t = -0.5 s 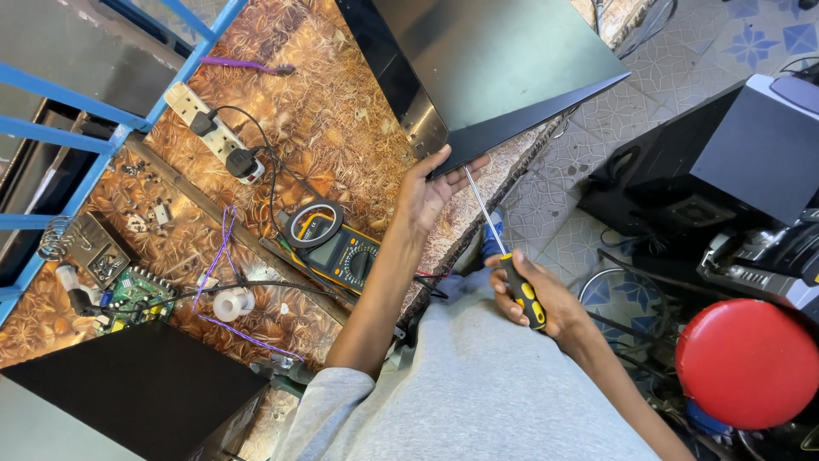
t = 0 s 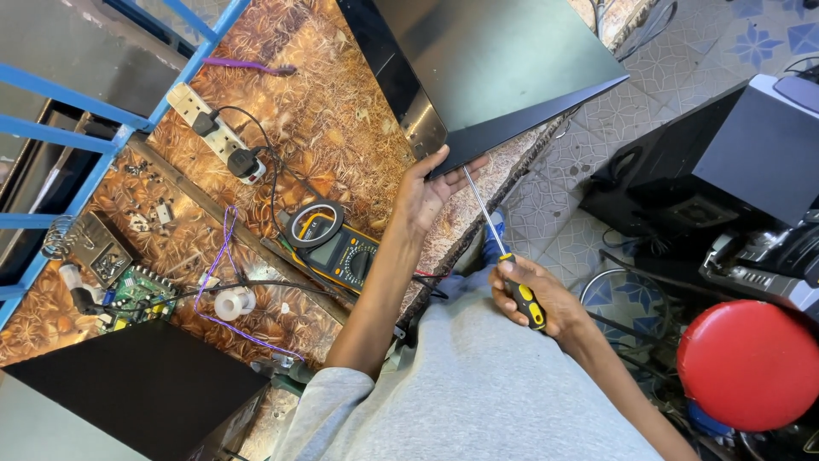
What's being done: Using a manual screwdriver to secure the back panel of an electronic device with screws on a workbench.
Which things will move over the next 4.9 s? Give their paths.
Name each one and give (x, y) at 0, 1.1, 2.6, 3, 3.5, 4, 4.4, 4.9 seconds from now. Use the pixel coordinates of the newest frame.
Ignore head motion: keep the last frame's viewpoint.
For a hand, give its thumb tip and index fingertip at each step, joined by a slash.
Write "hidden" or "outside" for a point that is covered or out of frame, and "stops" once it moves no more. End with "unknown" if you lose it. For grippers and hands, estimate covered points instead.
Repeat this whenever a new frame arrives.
black DVD player: (480, 60) (488, 43) (488, 45) stops
black and yellow screwdriver: (511, 271) (504, 263) (502, 267) (500, 266) (500, 264) stops
left hand: (445, 147)/(463, 149) (441, 147)/(457, 140) (432, 149)/(450, 145) (431, 152)/(448, 145) (430, 154)/(446, 150) (424, 149)/(448, 148) (423, 151)/(445, 148) (419, 148)/(442, 142)
right hand: (505, 264)/(493, 273) (506, 247)/(493, 268) (495, 258)/(493, 271) (493, 260)/(485, 274) (506, 243)/(483, 267) (491, 255)/(486, 243) (499, 255)/(484, 246) (494, 245)/(477, 244)

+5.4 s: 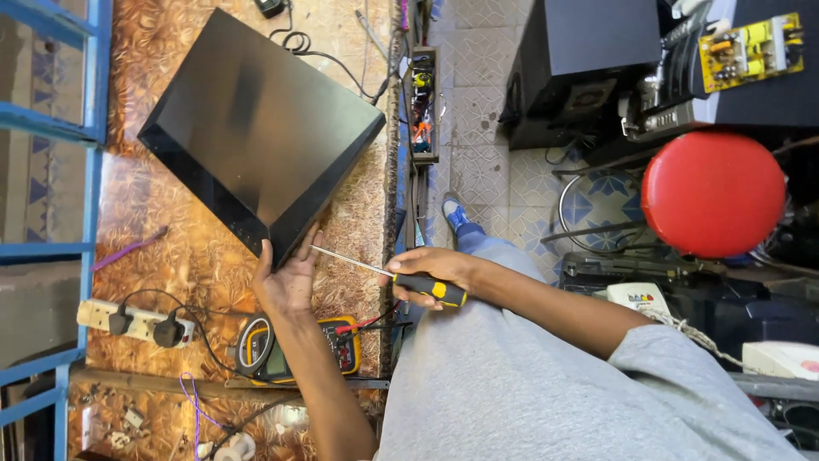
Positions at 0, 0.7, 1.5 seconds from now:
black DVD player: (260, 134) (215, 151) (219, 170)
black and yellow screwdriver: (404, 278) (464, 185) (382, 72)
left hand: (261, 242)/(282, 225) (183, 267)/(209, 272) (197, 259)/(201, 273)
right hand: (393, 268)/(385, 278) (450, 178)/(439, 180) (394, 87)/(361, 64)

